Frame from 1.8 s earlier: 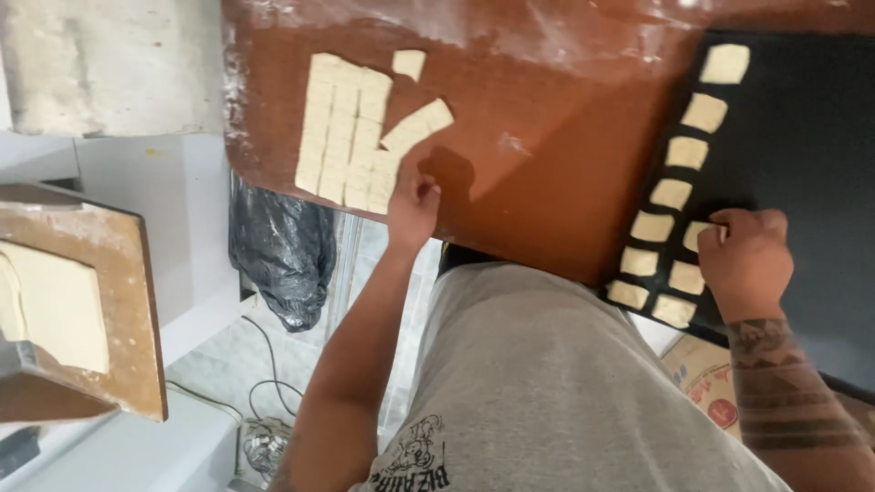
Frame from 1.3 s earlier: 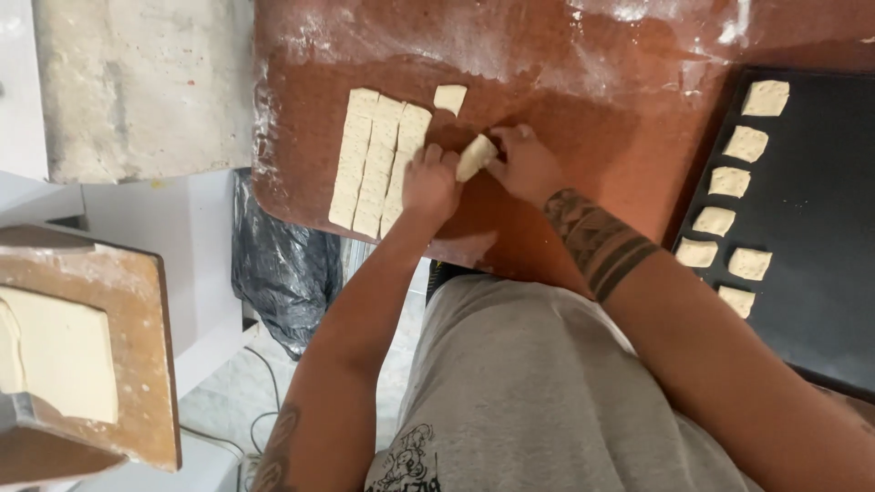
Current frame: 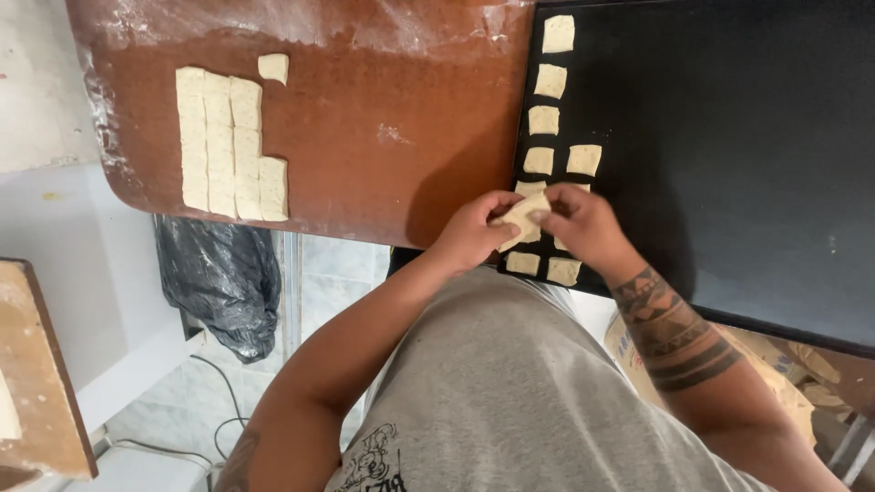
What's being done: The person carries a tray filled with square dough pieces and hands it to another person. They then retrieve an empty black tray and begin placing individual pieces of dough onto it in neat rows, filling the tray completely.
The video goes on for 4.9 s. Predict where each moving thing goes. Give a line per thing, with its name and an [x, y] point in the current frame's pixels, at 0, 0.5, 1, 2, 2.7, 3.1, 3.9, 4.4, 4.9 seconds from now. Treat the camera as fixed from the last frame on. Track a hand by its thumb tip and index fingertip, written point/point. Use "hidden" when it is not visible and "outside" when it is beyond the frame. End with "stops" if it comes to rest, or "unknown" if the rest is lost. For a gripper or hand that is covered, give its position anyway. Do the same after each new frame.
tapered dough piece: [273, 67] [273, 67] [273, 67] [273, 67] [273, 67] [265, 87] [608, 33] stops
short dough strip: [522, 219] [484, 235] [525, 187] [597, 76] stops
left hand: [521, 231]/[524, 198] [491, 233]/[496, 212] [506, 194]/[500, 165] [294, 223]/[302, 217] [274, 247]/[280, 244] [285, 252]/[289, 247] [305, 252]/[308, 242] [274, 248]/[273, 242] [240, 223]/[238, 226]
right hand: [529, 220]/[535, 198] [585, 120]/[580, 101] [527, 187]/[527, 173] [462, 80]/[460, 69] [341, 102]/[348, 97] [270, 100]/[277, 79] [620, 29]/[626, 12] [500, 74]/[501, 72] [247, 100]/[252, 87]

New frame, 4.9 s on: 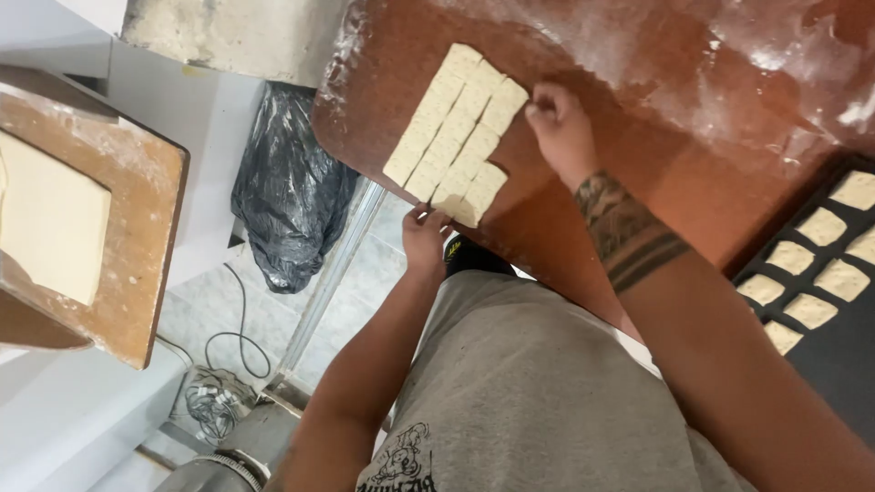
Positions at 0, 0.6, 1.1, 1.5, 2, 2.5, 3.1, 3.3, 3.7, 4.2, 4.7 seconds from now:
long dough strip: [479, 145] [472, 153] [540, 206] [614, 286] [681, 390] [702, 414] [734, 425] [747, 438] [724, 419] [741, 427] [744, 426]
square dough piece: hidden hidden hidden hidden [766, 382] [813, 425] [779, 423] stops
square dough piece: hidden hidden hidden hidden hidden [780, 412] [819, 426] [840, 447] [848, 415] [803, 399] [816, 406]
left hand: [442, 211]/[425, 206] [444, 195]/[442, 184] [440, 162]/[510, 166] [597, 236]/[649, 266] [709, 361]/[757, 393] [725, 393]/[766, 405] [758, 404]/[803, 420] [778, 419]/[823, 438] [750, 401]/[789, 408] [769, 404]/[815, 408] [783, 400]/[816, 405]
right hand: [533, 108]/[539, 95] [513, 126]/[513, 126] [635, 179]/[625, 160] [701, 327]/[713, 295] [779, 389]/[776, 362] [810, 432]/[818, 413] [778, 426]/[798, 409] [834, 444]/[813, 425] [854, 432]/[860, 405] [815, 404]/[825, 396] [794, 449]/[810, 433]

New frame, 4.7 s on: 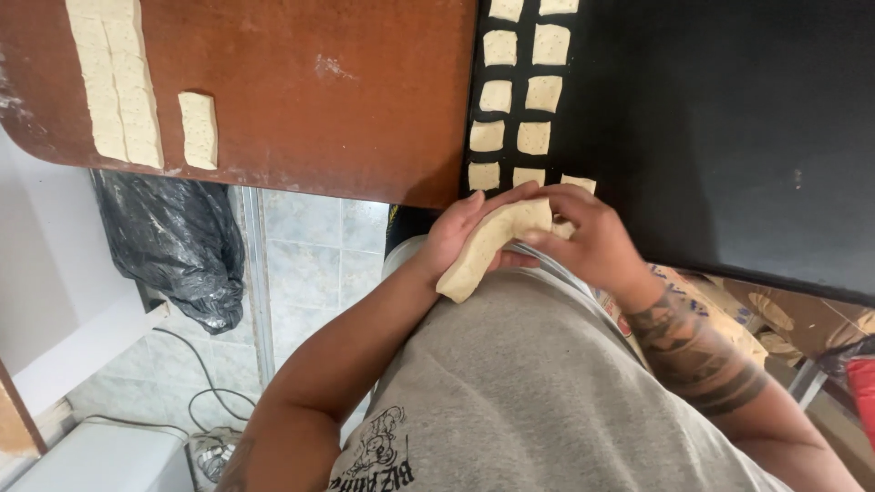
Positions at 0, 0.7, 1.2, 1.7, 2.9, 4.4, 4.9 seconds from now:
long dough strip: [487, 239] [464, 221] [492, 209] [479, 222] [433, 173] outside outside
left hand: [480, 191]/[537, 183] [471, 219]/[479, 188] [500, 210]/[498, 181] [485, 208]/[484, 188] [422, 161]/[415, 154] [295, 209]/[307, 199] [208, 140]/[156, 122]
right hand: [520, 236]/[536, 214] [598, 168]/[607, 130] [532, 184]/[531, 161] [586, 125]/[598, 92] [604, 70]/[611, 33] outside [249, 86]/[248, 70]

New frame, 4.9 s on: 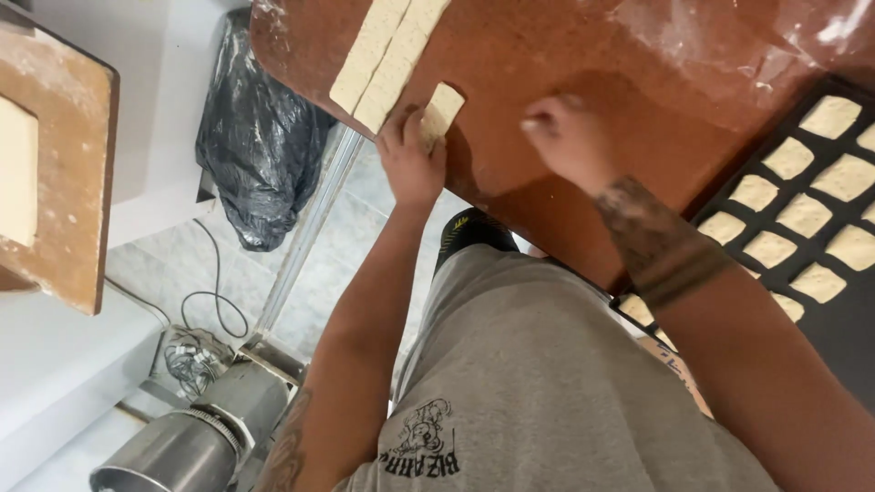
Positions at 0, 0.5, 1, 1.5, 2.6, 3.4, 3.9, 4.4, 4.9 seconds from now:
black baking tray: [807, 260] [807, 260] [807, 260] [807, 260] [832, 294] [768, 261] [678, 192] [649, 162] [645, 161]
long dough strip: [750, 128] [610, 39] stops
short dough strip: [439, 115] [482, 157] [551, 246] [608, 287] [590, 309] [520, 268] [403, 210] [404, 207] [414, 202]
left hand: [442, 141]/[419, 112] [484, 173]/[476, 157] [566, 247]/[558, 237] [636, 286]/[617, 288] [629, 303]/[611, 296] [549, 259]/[536, 254] [417, 181]/[420, 170] [414, 175]/[417, 166] [422, 170]/[410, 150]
right hand: [528, 127]/[532, 111] [496, 154]/[499, 141] outside outside unknown

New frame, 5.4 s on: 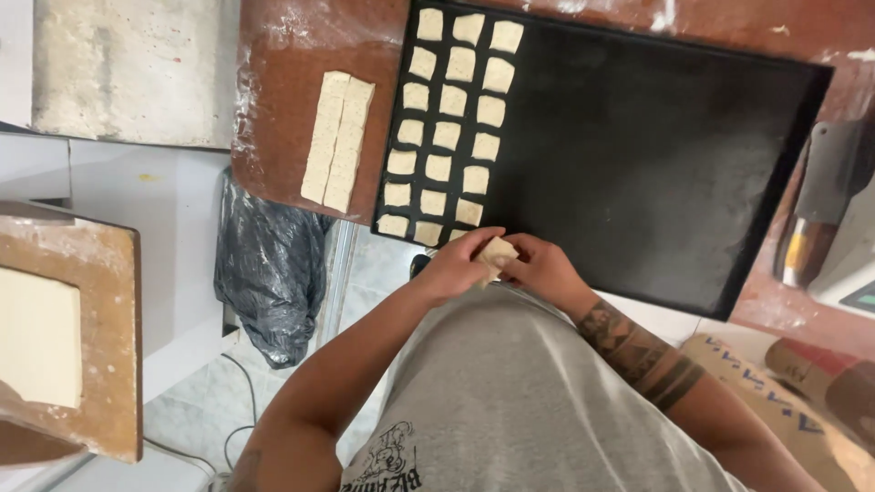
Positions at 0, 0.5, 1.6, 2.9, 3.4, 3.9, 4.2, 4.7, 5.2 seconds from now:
short dough strip: [494, 257] [389, 282] [501, 221] hidden hidden hidden [504, 220] stops
long dough strip: [349, 145] [349, 145] [349, 145] [350, 146] [344, 159] [418, 221] [408, 251] [440, 265] [437, 278]
square dough piece: hidden hidden hidden hidden hidden hidden [533, 184] [504, 181] [504, 181]
left hand: [482, 272]/[496, 229] [395, 282]/[406, 261] [412, 252]/[411, 233] [335, 192]/[334, 197] [259, 171]/[287, 167] [375, 183]/[433, 181] [384, 211]/[441, 200] [419, 228]/[459, 221] [438, 248]/[460, 233]
right hand: [505, 260]/[501, 242] [505, 253]/[509, 234] [506, 227]/[511, 212] [343, 115]/[362, 106] [363, 114]/[350, 108] [465, 198]/[470, 180] [530, 197]/[537, 172] [506, 192]/[505, 185] [516, 197]/[521, 187]

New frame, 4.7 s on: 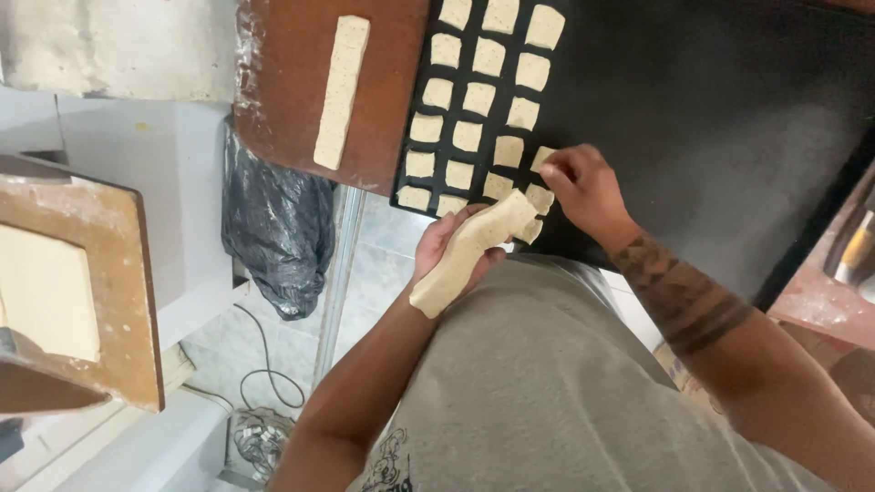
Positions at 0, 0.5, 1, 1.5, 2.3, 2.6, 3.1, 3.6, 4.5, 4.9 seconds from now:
long dough strip: [468, 249] [461, 262] [462, 252] [489, 233] [487, 220] [493, 214] [480, 226] [495, 196] [434, 293] [504, 257]
square dough piece: hidden [568, 160] [562, 129] stops
left hand: [449, 212]/[492, 205] [468, 234]/[491, 217] [443, 210]/[491, 190] [493, 227]/[515, 218] [493, 217]/[495, 200] [498, 216]/[490, 202] [484, 224]/[484, 192] [493, 213]/[480, 181] [441, 287]/[438, 268] [484, 255]/[491, 229]
right hand: [545, 172]/[544, 163] [556, 178]/[562, 166] [545, 138]/[562, 125] [512, 209]/[515, 186] [564, 92]/[557, 101] [510, 192]/[515, 191] [586, 46]/[600, 26] [502, 203]/[504, 186] [598, 14]/[616, 18] [516, 239]/[517, 223]

